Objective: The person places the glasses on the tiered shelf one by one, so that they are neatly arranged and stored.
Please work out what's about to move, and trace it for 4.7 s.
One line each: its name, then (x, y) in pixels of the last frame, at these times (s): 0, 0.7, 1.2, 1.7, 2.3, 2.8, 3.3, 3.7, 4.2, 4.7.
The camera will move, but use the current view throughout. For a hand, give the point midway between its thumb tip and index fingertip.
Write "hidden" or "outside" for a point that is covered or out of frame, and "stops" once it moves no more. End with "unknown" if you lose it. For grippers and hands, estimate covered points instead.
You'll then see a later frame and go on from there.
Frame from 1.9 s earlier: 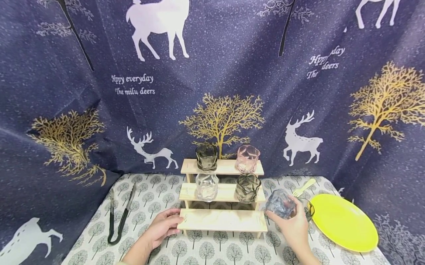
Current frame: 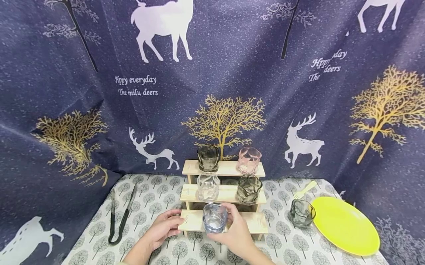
blue glass: (215, 218) (206, 215) stops
smoky gray glass: (301, 213) (301, 213) (301, 213) (301, 213) (301, 213) (302, 209) (302, 210) (302, 209) (297, 208) (286, 211)
right hand: (213, 221) (205, 217) (211, 213) (235, 214) (291, 197) (303, 205) (301, 209) (301, 208) (295, 206) (282, 208)

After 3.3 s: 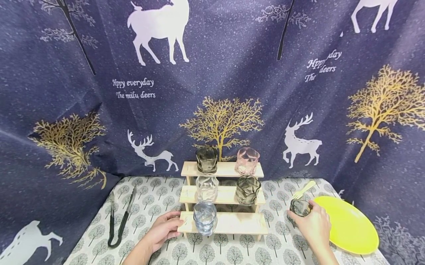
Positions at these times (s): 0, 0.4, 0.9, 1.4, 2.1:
smoky gray glass: (300, 209) (300, 209) (295, 207) (284, 211) (260, 219)
right hand: (300, 208) (300, 208) (294, 206) (281, 208) (257, 217)

